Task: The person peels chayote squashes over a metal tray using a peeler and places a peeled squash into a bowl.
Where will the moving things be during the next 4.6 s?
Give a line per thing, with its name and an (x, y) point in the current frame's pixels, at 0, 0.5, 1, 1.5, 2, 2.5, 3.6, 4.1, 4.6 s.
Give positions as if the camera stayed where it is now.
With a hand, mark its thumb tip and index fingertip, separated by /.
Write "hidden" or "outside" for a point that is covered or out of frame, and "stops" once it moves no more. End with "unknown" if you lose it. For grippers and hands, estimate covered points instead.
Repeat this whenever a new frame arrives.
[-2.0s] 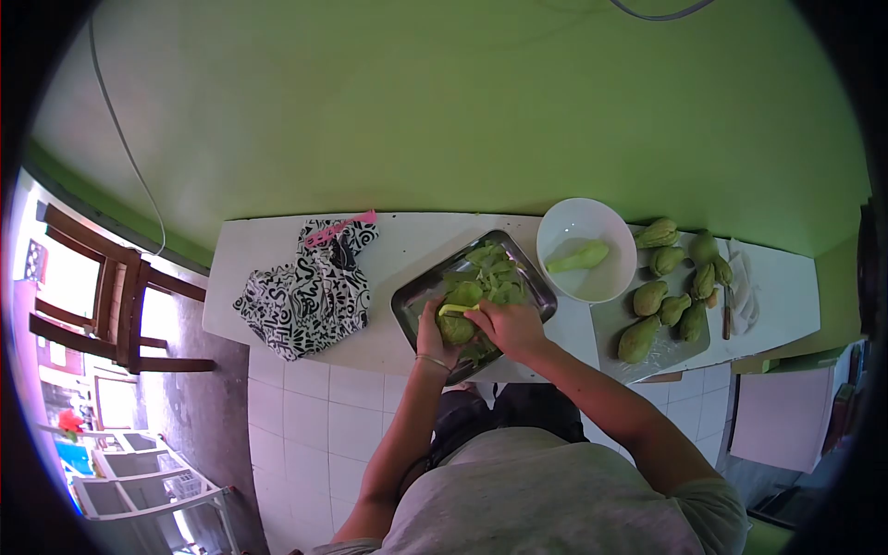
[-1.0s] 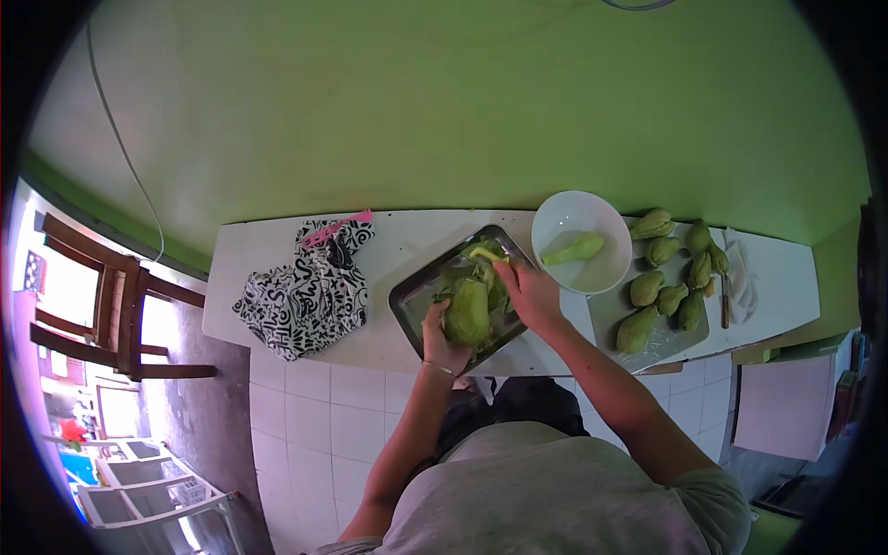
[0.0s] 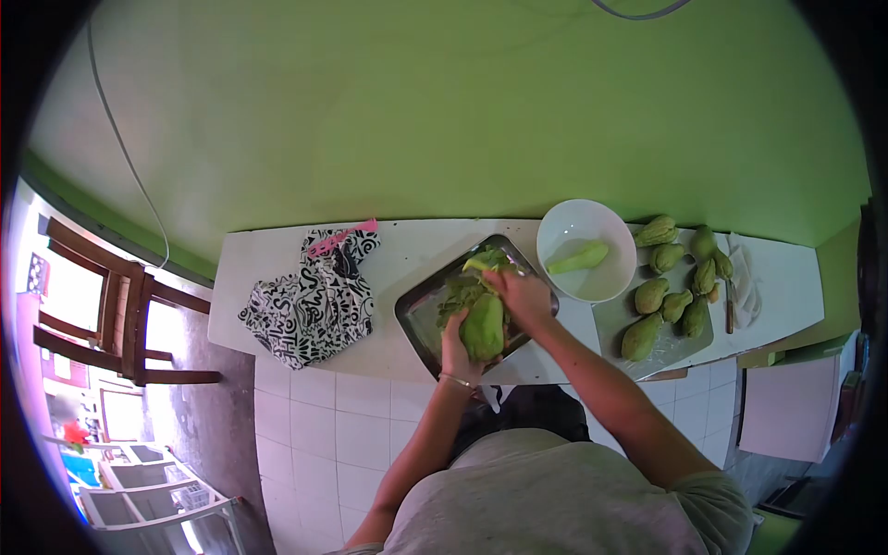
green chayote squash: (483, 327) (460, 317) (470, 315) (464, 313) (465, 311) (449, 312) (459, 313) (467, 315) (456, 312)
yellow vegetable peeler: (480, 268) (461, 314) (488, 256) (466, 307) (496, 246) (495, 267) (457, 309) (485, 250) (495, 272)
left hand: (458, 308)/(486, 306) (435, 304)/(460, 299) (447, 302)/(475, 295) (443, 302)/(471, 300) (441, 298)/(461, 297) (425, 301)/(456, 289) (437, 296)/(462, 296) (448, 302)/(478, 300) (438, 290)/(464, 294)
right hand: (489, 275)/(504, 283) (469, 318)/(489, 321) (496, 264)/(508, 264) (477, 309)/(498, 320) (493, 261)/(510, 266) (507, 282)/(516, 276) (461, 317)/(485, 314) (493, 261)/(511, 275) (500, 280)/(518, 268)

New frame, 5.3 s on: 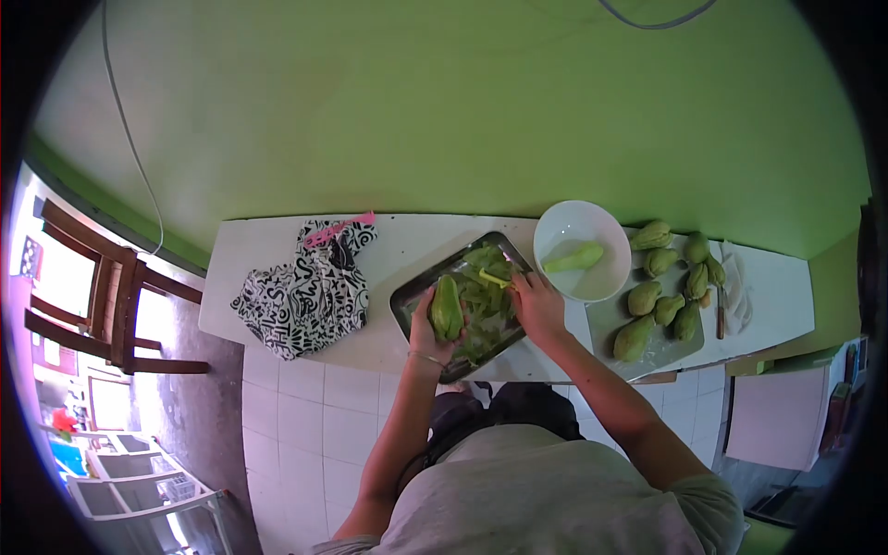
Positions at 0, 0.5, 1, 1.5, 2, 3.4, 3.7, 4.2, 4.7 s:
green chayote squash: (445, 308) (462, 316) (440, 315) (479, 320) (452, 304) (461, 303) (489, 320) (462, 304) (463, 303)
yellow vegetable peeler: (495, 280) (465, 311) (439, 297) (475, 250) (457, 294) (474, 298) (485, 269) (486, 272) (473, 298)
left hand: (429, 288)/(452, 291) (446, 293)/(468, 297) (418, 299)/(443, 297) (455, 301)/(478, 304) (437, 284)/(455, 286) (472, 323)/(465, 298) (494, 343)/(484, 313) (481, 329)/(465, 299) (475, 327)/(461, 299)
right hand: (512, 289)/(517, 277) (475, 314)/(495, 322) (446, 302)/(471, 312) (482, 260)/(502, 274) (467, 299)/(485, 306) (480, 310)/(499, 312) (496, 278)/(512, 279) (496, 284)/(512, 290) (478, 305)/(501, 307)

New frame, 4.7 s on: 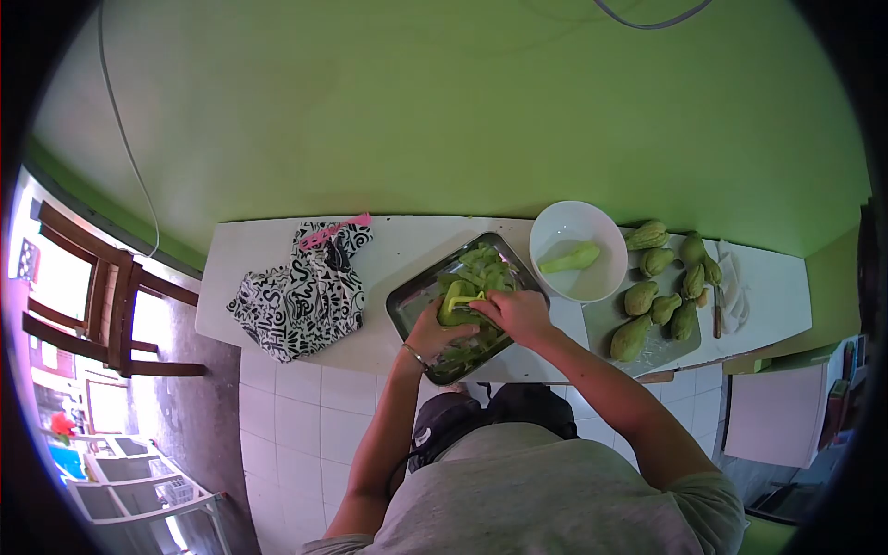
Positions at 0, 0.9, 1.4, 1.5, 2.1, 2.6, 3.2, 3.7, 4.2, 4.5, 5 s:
green chayote squash: (459, 304) (459, 304) (463, 311) (460, 308) (440, 302) (453, 307) (448, 307) (475, 313) (469, 312) (466, 316) (457, 307)
yellow vegetable peeler: (469, 300) (484, 258) (496, 246) (482, 280) (446, 286) (472, 299) (485, 260) (480, 265) (478, 284) (519, 269) (554, 327)
left hand: (471, 329)/(457, 300) (475, 332)/(454, 274) (479, 336)/(459, 295) (476, 336)/(458, 297) (461, 328)/(441, 299) (471, 331)/(453, 301) (464, 329)/(452, 297) (481, 339)/(473, 306) (479, 343)/(466, 295) (477, 343)/(468, 306) (465, 330)/(456, 300)
right hand: (474, 306)/(497, 308) (481, 288)/(494, 277) (502, 266)/(514, 271) (489, 290)/(505, 301) (456, 291)/(479, 297) (483, 306)/(498, 314) (491, 271)/(508, 276) (490, 272)/(506, 274) (500, 297)/(500, 288) (530, 289)/(535, 279) (556, 347)/(563, 336)

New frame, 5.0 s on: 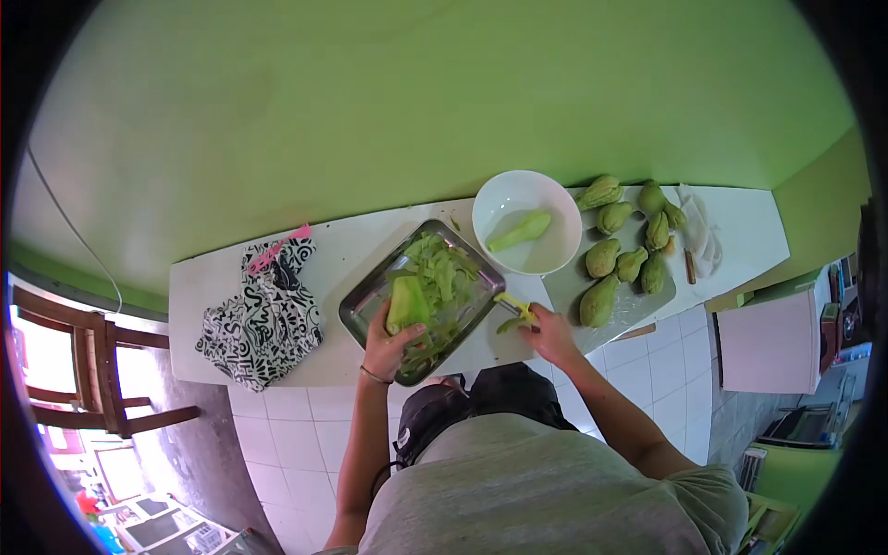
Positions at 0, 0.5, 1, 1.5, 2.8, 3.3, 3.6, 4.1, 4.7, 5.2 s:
green chayote squash: (407, 305) (349, 323) (345, 332) (349, 317) (322, 354) (353, 305) (372, 279) (344, 283) (408, 284) (427, 306)
yellow vegetable peeler: (515, 305) (443, 243) (434, 210) (401, 240) (400, 202) (430, 243) (519, 220) (756, 382) (460, 239) (460, 239)
left hand: (419, 328)/(405, 298) (364, 331)/(346, 315) (360, 345)/(346, 325) (364, 329)/(351, 311) (336, 365)/(325, 345) (364, 309)/(343, 293) (375, 288)/(364, 271) (298, 288)/(332, 263) (376, 284)/(399, 262) (390, 284)/(427, 274)
right hand: (520, 326)/(526, 313) (449, 266)/(451, 257) (451, 230)/(452, 215) (410, 246)/(414, 244) (399, 226)/(401, 225) (416, 264)/(414, 282) (545, 255)/(560, 353) unknown

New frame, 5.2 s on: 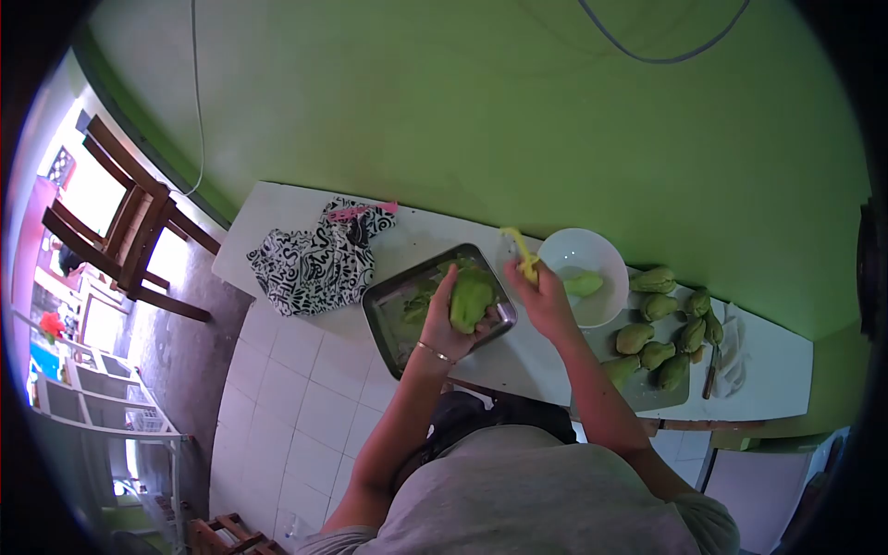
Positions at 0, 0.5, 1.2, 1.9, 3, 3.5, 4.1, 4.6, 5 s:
green chayote squash: (470, 300) (447, 285) (425, 273) (423, 290) (420, 290) (416, 302) (424, 297) (442, 306) (428, 290)
yellow vegetable peeler: (520, 255) (443, 297) (414, 287) (434, 259) (431, 274) (458, 263) (426, 282) (460, 261) (433, 288)
left hand: (449, 268)/(483, 274) (423, 265)/(460, 267) (406, 251)/(432, 254) (409, 264)/(434, 273) (433, 301)/(418, 280) (425, 314)/(421, 288) (437, 316)/(434, 297) (456, 324)/(443, 295) (440, 305)/(434, 281)
right hand: (503, 272)/(506, 274) (454, 310)/(462, 317) (422, 297)/(440, 299) (437, 270)/(455, 280) (434, 281)/(449, 296) (463, 271)/(475, 285) (430, 287)/(451, 299) (465, 264)/(479, 283) (442, 295)/(458, 308)

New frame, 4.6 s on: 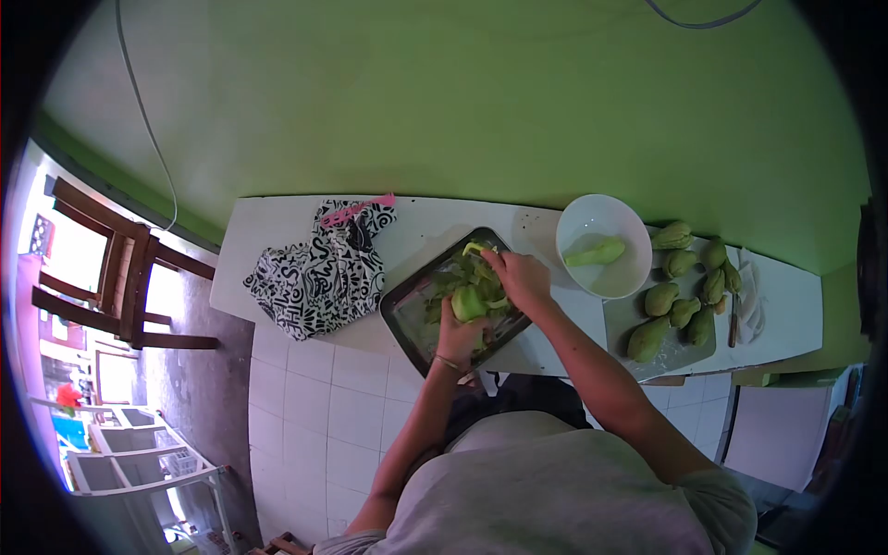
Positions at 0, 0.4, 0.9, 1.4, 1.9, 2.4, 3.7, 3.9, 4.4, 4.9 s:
green chayote squash: (469, 302) (451, 288) (444, 289) (473, 295) (451, 292) (459, 297) (454, 295) (452, 293) (463, 291) (451, 294)
yellow vegetable peeler: (479, 250) (460, 288) (452, 278) (481, 251) (484, 266) (487, 263) hidden hidden (492, 261) (457, 287)
left hand: (487, 319)/(467, 290) (467, 302)/(455, 276) (464, 308)/(446, 285) (490, 316)/(477, 288) (474, 305)/(455, 281) (476, 308)/(473, 274) (476, 308)/(463, 289) (473, 303)/(462, 287) (485, 305)/(470, 281) (474, 308)/(469, 294)
right hand: (486, 254)/(502, 270) (472, 296)/(489, 304) (456, 286)/(475, 297) (490, 255)/(503, 266) (484, 287)/(499, 270) (496, 273)/(505, 273) unknown

